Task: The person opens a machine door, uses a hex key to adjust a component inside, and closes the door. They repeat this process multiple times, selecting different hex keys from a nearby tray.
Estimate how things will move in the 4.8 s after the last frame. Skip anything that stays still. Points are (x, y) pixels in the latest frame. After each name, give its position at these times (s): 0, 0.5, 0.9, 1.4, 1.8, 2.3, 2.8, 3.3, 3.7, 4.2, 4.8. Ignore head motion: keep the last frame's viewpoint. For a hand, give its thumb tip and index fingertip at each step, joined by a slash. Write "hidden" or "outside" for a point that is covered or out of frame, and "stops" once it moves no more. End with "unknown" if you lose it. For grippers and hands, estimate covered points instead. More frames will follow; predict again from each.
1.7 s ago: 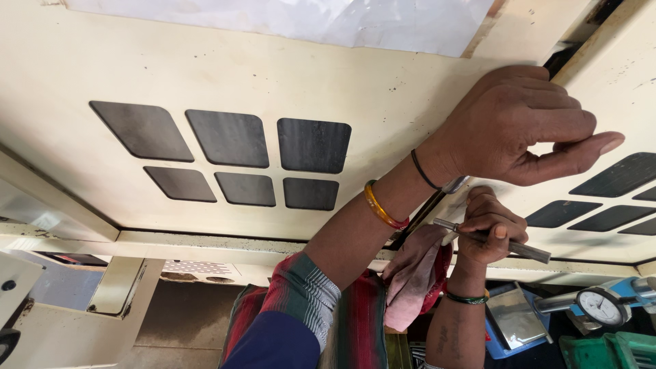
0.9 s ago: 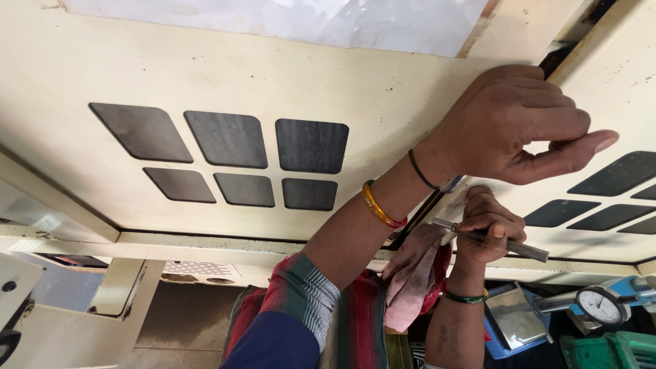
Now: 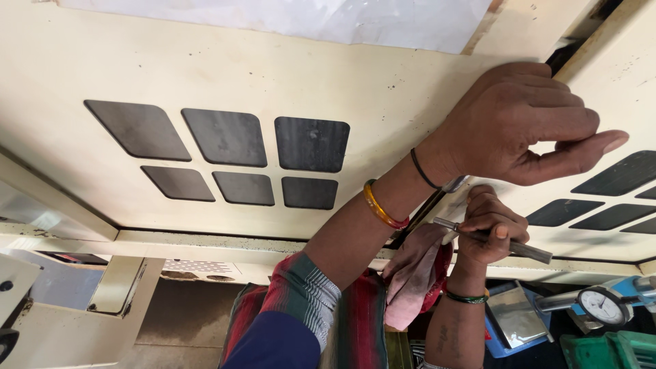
left hand: (632, 136)/(566, 146) (633, 139)/(569, 147) (631, 139)/(568, 147) (630, 138)/(567, 146) (632, 138)/(568, 146) (629, 135)/(572, 143) (631, 133)/(566, 143) (631, 135)/(550, 146) (622, 136)/(543, 147) (613, 142)/(560, 152) (608, 146)/(570, 152)

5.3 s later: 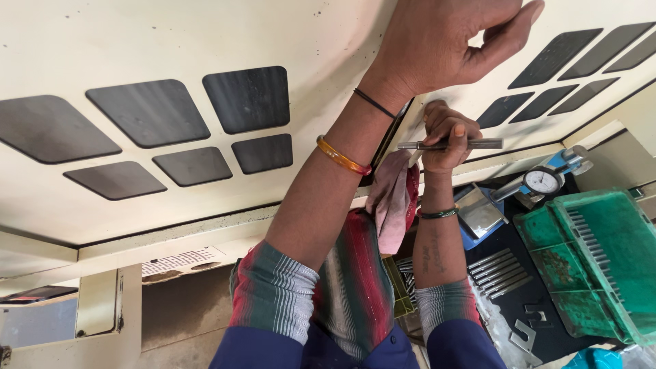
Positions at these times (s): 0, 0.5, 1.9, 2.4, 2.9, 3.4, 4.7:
cream sliding machine door with windows: (193, 81) (195, 83) (154, 85) (167, 92) outside outside outside
steel rod: (450, 145) (451, 144) (453, 151) (456, 124) (363, 120) (240, 83) (185, 31)
steel rod: hidden hidden hidden hidden hidden (99, 31) (135, 29)
left hand: (538, 18)/(508, 36) (538, 11)/(495, 34) (499, 17)/(448, 45) (497, 37)/(447, 64) (367, 38)/(332, 73) outside outside
right hand: (463, 126)/(436, 143) (462, 126)/(436, 144) (462, 129)/(438, 148) (448, 135)/(423, 132) (358, 96)/(353, 97) (255, 67)/(258, 53) (206, 29)/(224, 23)

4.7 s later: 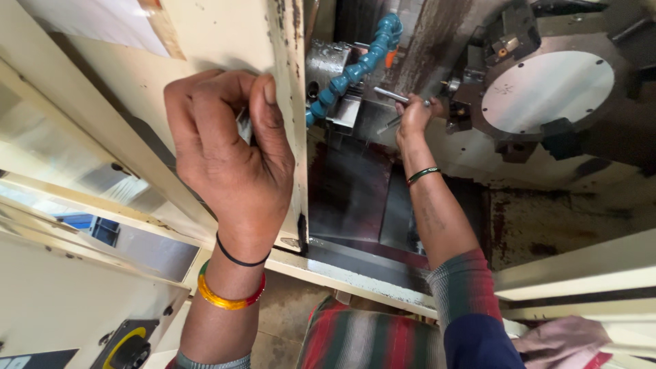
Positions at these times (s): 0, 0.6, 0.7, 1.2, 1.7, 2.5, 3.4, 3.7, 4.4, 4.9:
cream sliding machine door with windows: (164, 113) (150, 126) (150, 127) (151, 120) (154, 116) (150, 207) (171, 210) (254, 190) (415, 219) (514, 237)
steel rod: (400, 98) (373, 101) (363, 101) (361, 100) (366, 99) (323, 177) hidden hidden hidden hidden
steel rod: (391, 124) (354, 132) (344, 138) (343, 149) (352, 153) hidden outside outside outside outside
left hand: (262, 77)/(252, 93) (257, 84)/(246, 99) (257, 83)/(245, 96) (249, 90)/(243, 101) (255, 95)/(250, 102) (205, 135)/(210, 126) (427, 225)/(403, 197) (556, 236)/(524, 210) outside outside
right hand: (414, 96)/(432, 95) (374, 98)/(395, 96) (365, 98)/(386, 99) (353, 115)/(377, 101) (358, 117)/(380, 104) (281, 274)/(273, 264) outside outside/(173, 360) outside outside

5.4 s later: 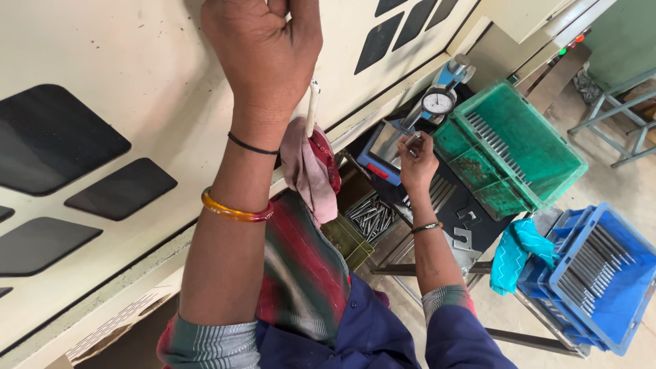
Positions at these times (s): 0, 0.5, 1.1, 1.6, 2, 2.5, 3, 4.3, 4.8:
cream sliding machine door with windows: (31, 92) (25, 98) (25, 96) (26, 91) (31, 89) (37, 79) (137, 76) (237, 122) (233, 113)
steel rod: (413, 147) (405, 148) (408, 137) (410, 131) (411, 131) (411, 132) (448, 127) (519, 176) hidden
left hand: outside/(278, 22) outside/(278, 28) outside/(287, 9) outside outside outside outside outside/(290, 36) outside/(287, 33)
right hand: (401, 143)/(414, 134) (390, 156)/(397, 150) (393, 149)/(400, 143) (396, 143)/(404, 138) (397, 143)/(405, 139) (395, 140)/(407, 136) (436, 133)/(438, 130) (502, 168)/(504, 167) (500, 152)/(504, 152)

